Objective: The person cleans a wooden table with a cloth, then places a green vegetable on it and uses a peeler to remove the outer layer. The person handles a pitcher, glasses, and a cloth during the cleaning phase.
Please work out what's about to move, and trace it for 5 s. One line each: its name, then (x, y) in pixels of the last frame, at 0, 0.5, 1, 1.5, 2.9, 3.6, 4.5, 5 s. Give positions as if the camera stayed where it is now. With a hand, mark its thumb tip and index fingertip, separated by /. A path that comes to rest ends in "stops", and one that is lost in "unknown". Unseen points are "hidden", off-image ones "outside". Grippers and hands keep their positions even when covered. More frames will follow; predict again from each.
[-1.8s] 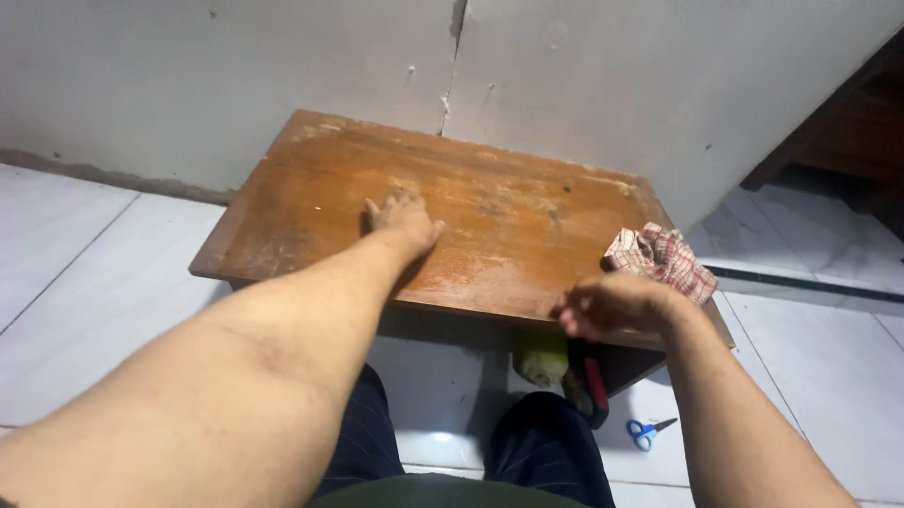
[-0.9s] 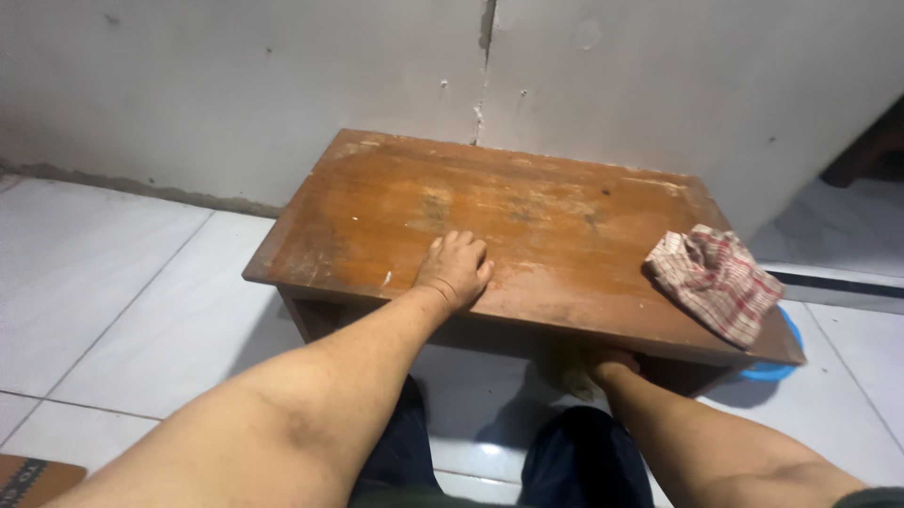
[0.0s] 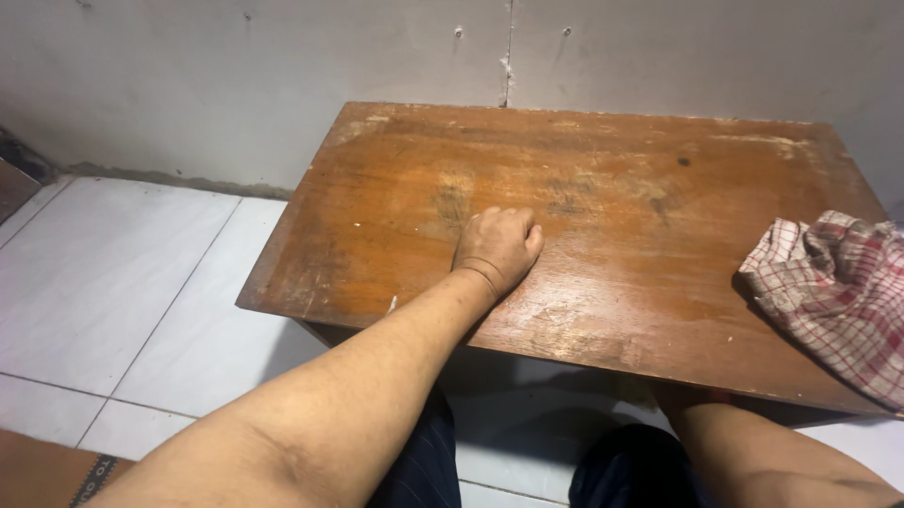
yellow-green cylindrical vegetable: (638, 389) (630, 393) (615, 384) (619, 459) (510, 221) (499, 216) (483, 224) (489, 220)
left hand: (537, 228)/(525, 235) (539, 231)/(527, 236) (540, 231)/(527, 235) (547, 241)/(539, 227) (467, 156)/(468, 175) (461, 181)/(424, 193) (548, 186)/(526, 172) (539, 178)/(517, 183)
right hand: (629, 298)/(644, 305) (628, 290)/(644, 301) (628, 335)/(632, 355) (651, 390)/(626, 452) (532, 233)/(544, 151) (696, 251)/(696, 278) (669, 380)/(680, 366) (664, 383)/(719, 377)

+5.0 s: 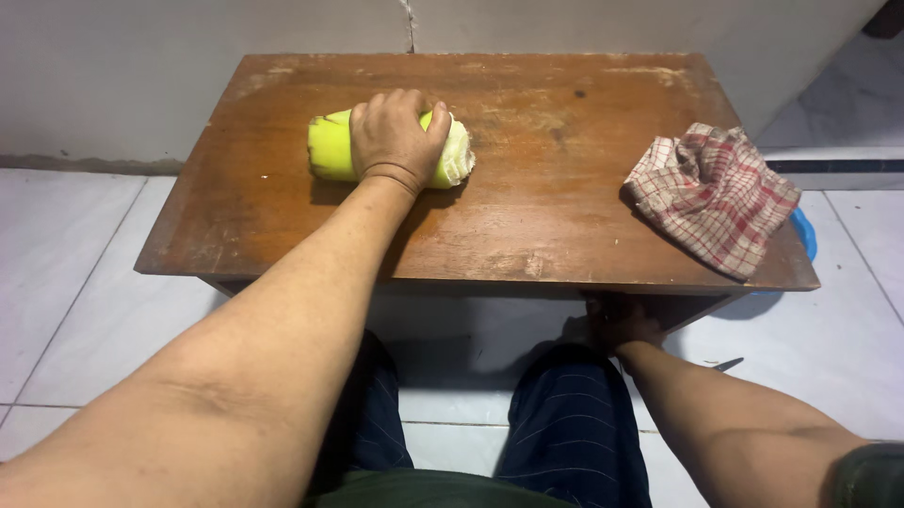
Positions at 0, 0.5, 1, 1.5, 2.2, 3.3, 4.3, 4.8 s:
yellow-green cylindrical vegetable: (390, 147) (391, 145) (394, 147) (392, 148) (404, 149) (414, 147) (405, 135) (352, 112)
red and black knife sharpener: hidden hidden hidden hidden (692, 348) (758, 234) (600, 89) (523, 88)
knife with wooden handle: hidden hidden hidden hidden (647, 329) (703, 236) (557, 94) (547, 103)
left hand: (443, 107)/(424, 115) (441, 105)/(424, 114) (444, 105)/(426, 115) (443, 105)/(425, 113) (455, 113)/(435, 108) (447, 150)/(433, 109) (432, 184)/(426, 88) (379, 159)/(370, 70)
right hand: (586, 306)/(632, 296) (582, 303)/(624, 298) (581, 317)/(584, 300) (583, 311)/(603, 295) (660, 334)/(663, 343) (807, 245)/(757, 217) (589, 115)/(604, 105) (519, 118)/(532, 95)

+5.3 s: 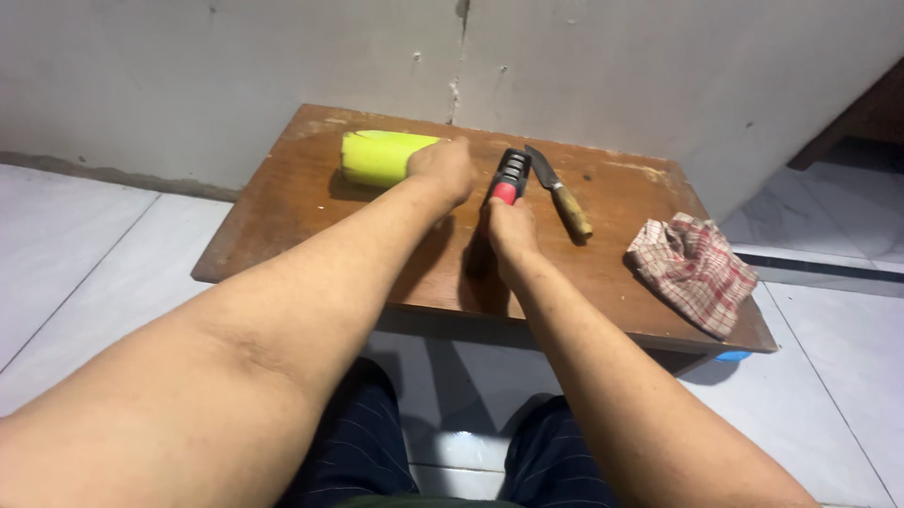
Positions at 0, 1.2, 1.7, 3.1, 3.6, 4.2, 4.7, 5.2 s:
yellow-green cylindrical vegetable: (400, 159) (407, 137) (412, 143) stops
red and black knife sharpener: (504, 189) (465, 188) (484, 190) (493, 191) stops
knife with wooden handle: (557, 188) (551, 184) (578, 168) (510, 183) (516, 191) (534, 226) (525, 186) (513, 183)
left hand: (466, 168)/(461, 154) (450, 140)/(427, 144) (451, 206)/(456, 195) (486, 192)/(463, 175) stops
right hand: (493, 206)/(494, 207) (552, 181)/(573, 180) (573, 192)/(587, 191) (524, 223)/(527, 231) (528, 231)/(522, 230) (535, 242)/(547, 261) (529, 191)/(534, 224) (514, 199)/(517, 218)

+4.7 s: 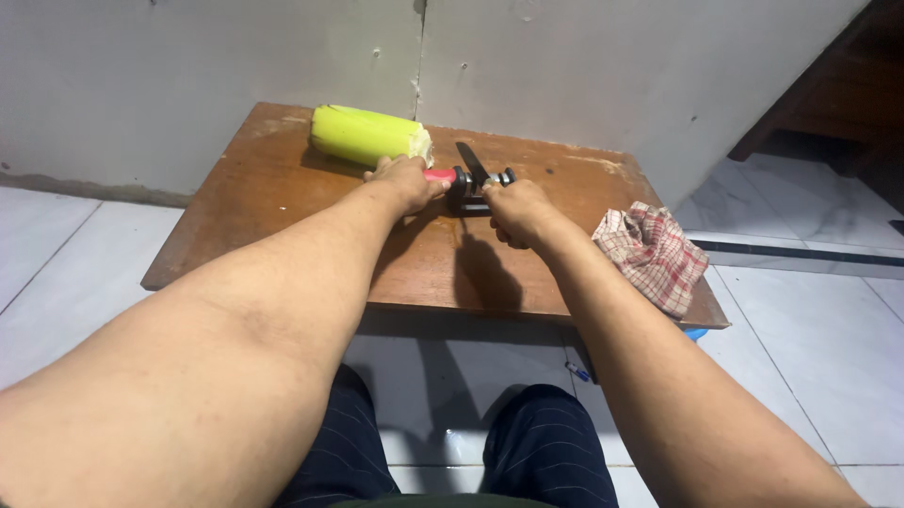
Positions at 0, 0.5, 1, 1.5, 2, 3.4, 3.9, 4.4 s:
knife with wooden handle: (484, 179) (473, 177) (472, 179) (492, 210) (501, 172) (474, 203) (504, 199) (468, 181)
left hand: (449, 186)/(425, 171) (447, 188)/(424, 175) (447, 188)/(421, 176) (451, 190)/(429, 175) (445, 187)/(418, 172) (407, 158)/(402, 175) (405, 159)/(403, 170) (418, 161)/(402, 179)
right hand: (489, 184)/(495, 217) (476, 193)/(480, 212) (478, 213)/(479, 209) (492, 218)/(503, 241) (508, 173)/(509, 209) (474, 213)/(487, 229) (513, 198)/(514, 232) (474, 183)/(475, 214)

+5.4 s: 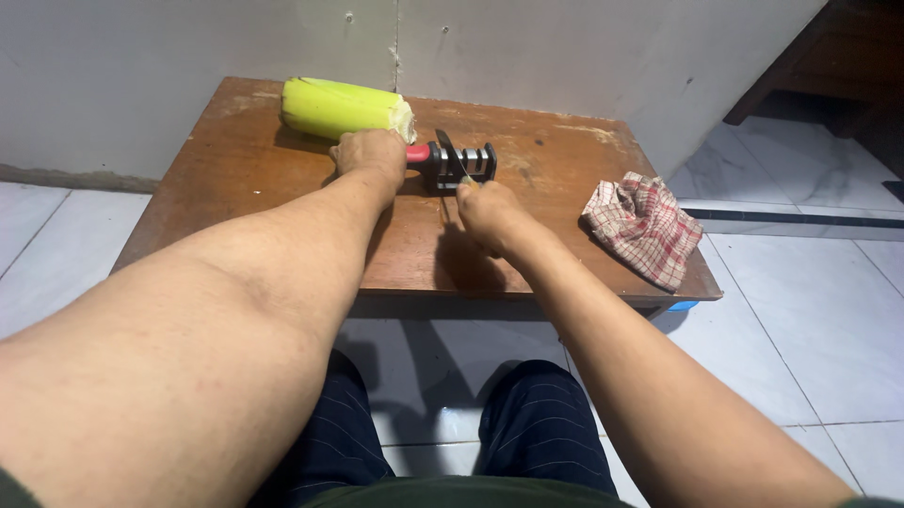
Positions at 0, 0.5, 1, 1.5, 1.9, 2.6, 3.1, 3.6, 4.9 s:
knife with wooden handle: (463, 174) (453, 155) (456, 170) (447, 149) (460, 172) (456, 162) (460, 172) (454, 166) (448, 159)
right hand: (464, 181)/(472, 226) (458, 155)/(465, 189) (455, 181)/(467, 213) (452, 166)/(456, 191) (460, 182)/(472, 218) (460, 173)/(468, 206) (459, 190)/(468, 208) (458, 188)/(463, 202) (457, 196)/(461, 198)

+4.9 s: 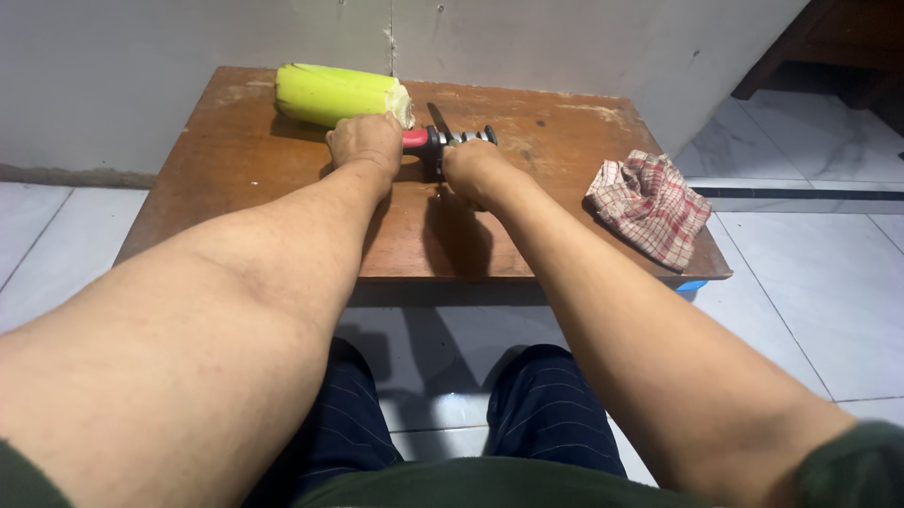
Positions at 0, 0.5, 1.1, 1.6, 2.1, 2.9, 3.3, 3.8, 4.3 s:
right hand: (459, 178)/(463, 180) (455, 172)/(452, 169) (465, 177)/(465, 182) (461, 168)/(471, 195) (456, 170)/(468, 196) (466, 176)/(471, 184) (463, 163)/(476, 196) (449, 153)/(459, 180) (444, 159)/(456, 172)

